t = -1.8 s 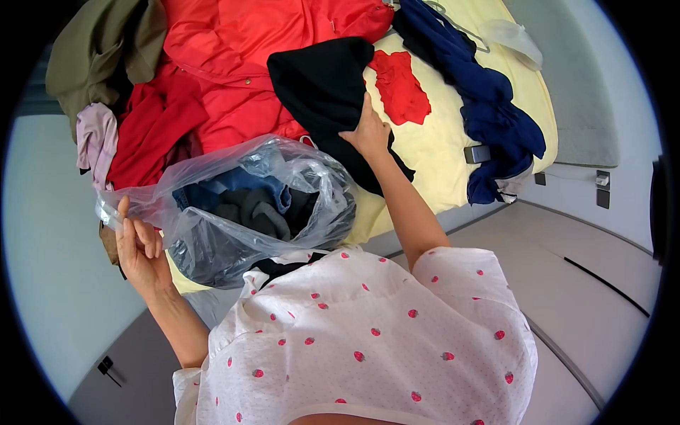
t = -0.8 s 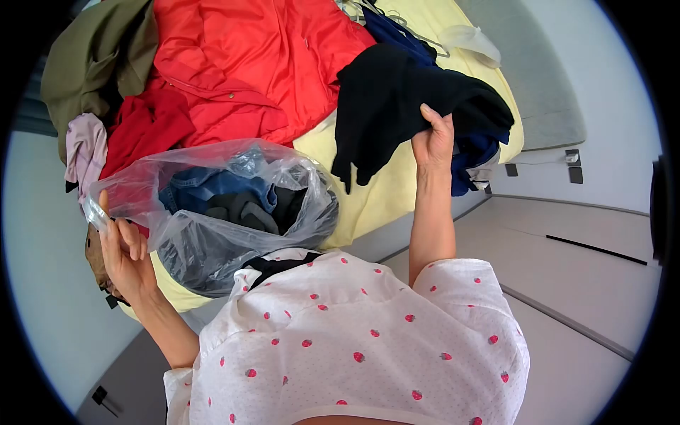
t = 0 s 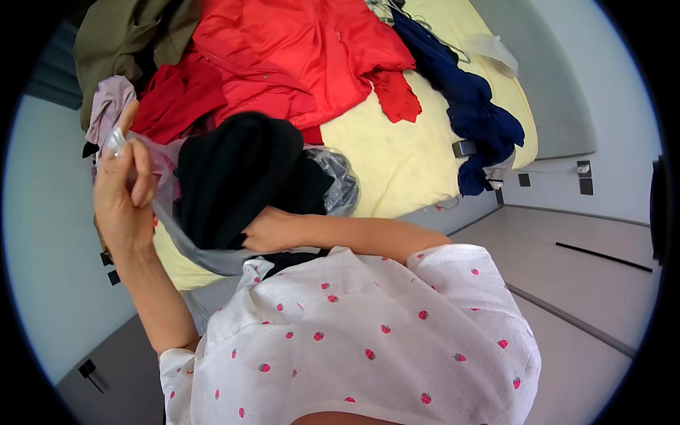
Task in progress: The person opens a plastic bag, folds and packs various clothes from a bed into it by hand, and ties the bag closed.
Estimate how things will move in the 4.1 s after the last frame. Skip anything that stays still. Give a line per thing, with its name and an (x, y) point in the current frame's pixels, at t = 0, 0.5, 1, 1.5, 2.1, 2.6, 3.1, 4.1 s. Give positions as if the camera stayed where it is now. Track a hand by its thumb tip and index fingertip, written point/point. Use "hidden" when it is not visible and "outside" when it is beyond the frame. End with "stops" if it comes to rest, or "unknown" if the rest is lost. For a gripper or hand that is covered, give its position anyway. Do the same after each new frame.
clear plastic bag: (250, 207) (240, 220) (265, 205) (279, 152) (266, 158) (232, 200) (208, 221) (288, 144)
black knit garment: (242, 175) (229, 179) (227, 218) (194, 137) stops
small red garment: (396, 96) (396, 96) (396, 96) (395, 89) (377, 67) (283, 104) stops
left hand: (125, 137)/(135, 105) (90, 174)/(106, 130) (131, 268)/(146, 225) (101, 139)/(115, 107) (100, 133)/(105, 112) (89, 238)/(90, 193) (90, 281)/(87, 242) (49, 216)/(53, 170)
right hand: (240, 237)/(219, 229) (225, 257)/(220, 252) (228, 245)/(204, 228) (385, 97)/(410, 86) (375, 74)/(378, 65) (287, 129)/(278, 117) (269, 188)/(267, 176) (424, 12)/(415, 19)

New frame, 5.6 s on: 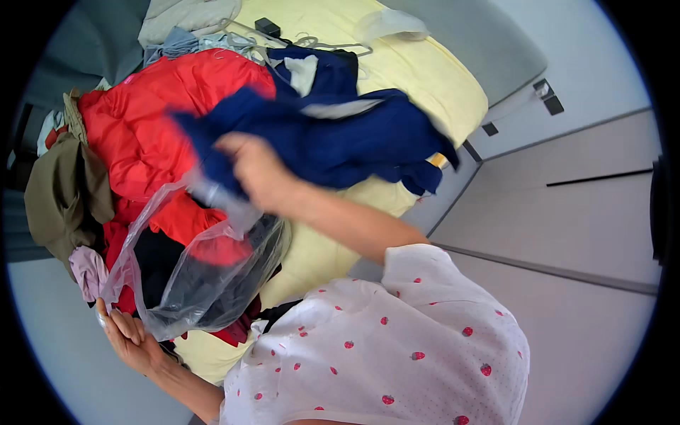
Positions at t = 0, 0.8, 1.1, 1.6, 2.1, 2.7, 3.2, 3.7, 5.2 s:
clear plastic bag: (202, 260) (199, 253) (196, 250) (187, 259) (187, 256) (196, 240) (179, 278) (167, 367) (163, 376)
navy blue garment: (324, 138) (321, 162) (316, 158) (354, 109) (326, 209) (331, 197) (352, 107) (164, 147) (224, 273)
left hand: (105, 319)/(100, 295) (105, 320)/(102, 297) (104, 319)/(100, 296) (105, 328)/(99, 306) (107, 326)/(102, 306) (104, 317)/(100, 294) (105, 341)/(97, 318) (91, 365)/(79, 337) (128, 407)/(118, 387)
right hand: (225, 165)/(206, 150) (364, 198)/(374, 204) (347, 169)/(340, 172) (373, 138)/(383, 113) (338, 232)/(337, 221) (336, 198)/(339, 167) (384, 104)/(379, 101) (153, 182)/(151, 158) (181, 217)/(185, 204)

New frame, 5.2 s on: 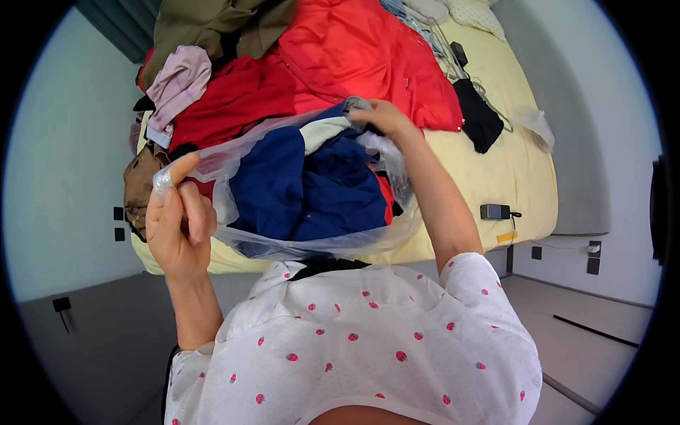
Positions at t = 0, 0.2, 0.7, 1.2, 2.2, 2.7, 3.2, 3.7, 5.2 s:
clear plastic bag: (306, 191) (305, 175) (341, 138) (345, 139) (368, 127) (364, 124) (370, 123) (315, 186) (359, 177)
navy blue garment: (308, 186) (291, 182) (321, 178) (309, 153) (309, 153) (309, 153) (309, 153) (309, 153) hidden
folded black shorts: (478, 115) (478, 115) (478, 115) (478, 115) (478, 115) (502, 75) (529, 64) (366, 78) (362, 145)
left hand: (164, 187)/(191, 150) (160, 124)/(189, 93) (260, 176)/(301, 193) (182, 127)/(211, 93) (361, 134)/(363, 135) (362, 132)/(363, 134) (339, 105)/(348, 105) (181, 107)/(197, 76) (204, 157)/(233, 126)
right hand: (359, 110)/(364, 107) (314, 153)/(310, 148) (321, 116)/(321, 114) (377, 138)/(375, 100) (480, 140)/(482, 147) (482, 129)/(481, 135) (553, 95)/(557, 92) (455, 126)/(446, 114) (340, 166)/(324, 137)

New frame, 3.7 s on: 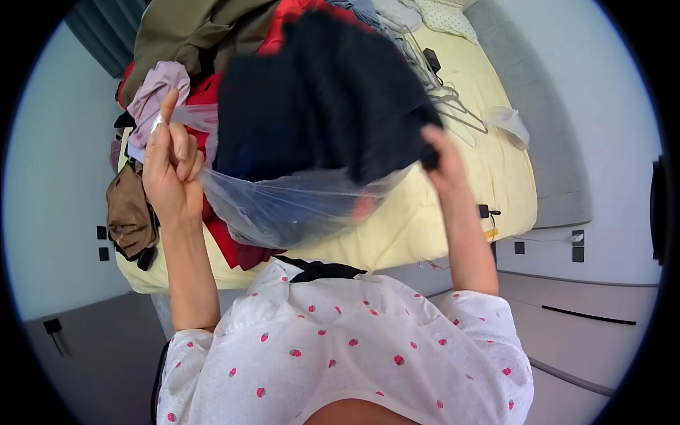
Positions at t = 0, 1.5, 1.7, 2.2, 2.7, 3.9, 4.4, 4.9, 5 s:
clear plastic bag: (292, 197) (334, 186) (326, 178) (320, 145) (290, 164) (254, 189) (242, 197) (218, 228) (218, 221)
folded black shorts: (324, 101) (325, 155) (319, 160) (329, 166) (275, 211) stops
left hand: (164, 124)/(178, 94) (187, 173)/(213, 142) (162, 166)/(191, 133) (323, 222)/(347, 225) (163, 166)/(193, 142) (328, 181)/(332, 178) (243, 175)/(261, 187) (219, 177)/(236, 169) (228, 201)/(247, 182)
right hand: (425, 132)/(417, 120) (317, 177)/(300, 149) (325, 152)/(308, 138) (253, 182)/(247, 177) (365, 129)/(376, 112) (246, 253)/(240, 263) (283, 191)/(267, 170) (283, 182)/(257, 156) (292, 177)/(267, 148)

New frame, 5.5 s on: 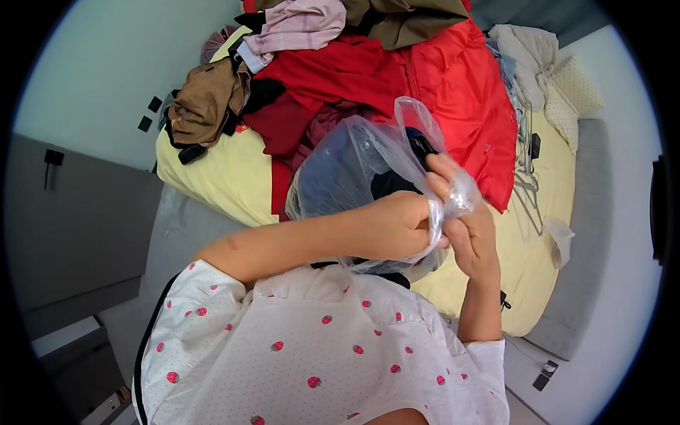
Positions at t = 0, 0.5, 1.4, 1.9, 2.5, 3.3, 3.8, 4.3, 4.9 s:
clear plastic bag: (367, 186) (377, 196) (374, 195) (372, 192) (372, 191) (381, 187) (376, 188) (374, 190) (370, 208)
left hand: (443, 242)/(428, 241) (382, 202)/(363, 188) (396, 166)/(414, 170) (417, 189)/(435, 181) (420, 202)/(420, 190) (405, 122)/(412, 112) (378, 124)/(380, 118) (368, 130)/(364, 121) (319, 204)/(317, 162)
right hand: (442, 227)/(433, 177) (426, 220)/(436, 215) (485, 212)/(467, 190) (433, 222)/(445, 170) (422, 188)/(418, 162) (382, 223)/(395, 216) (389, 227)/(402, 225) (384, 236)/(393, 212) (349, 221)/(365, 204)

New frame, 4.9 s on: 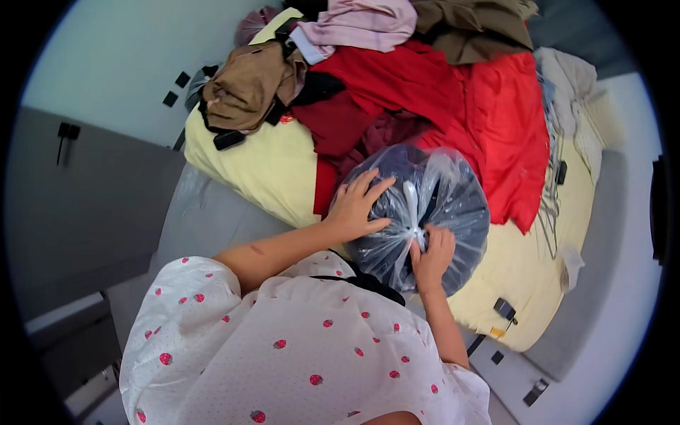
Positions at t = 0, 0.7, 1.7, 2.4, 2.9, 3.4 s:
clear plastic bag: (414, 220) (417, 206) (419, 184) (269, 118) (193, 19) (195, 43)
left hand: (384, 222)/(389, 181) (386, 198)/(373, 167) (301, 191)/(335, 201) (184, 163)/(216, 157) (157, 63)/(179, 57) (218, 186)/(222, 191)
right hand: (410, 241)/(428, 227) (436, 226)/(441, 209) (430, 165)/(455, 175) (150, 49)/(146, 46) (121, 14)/(121, 5) (283, 212)/(290, 213)

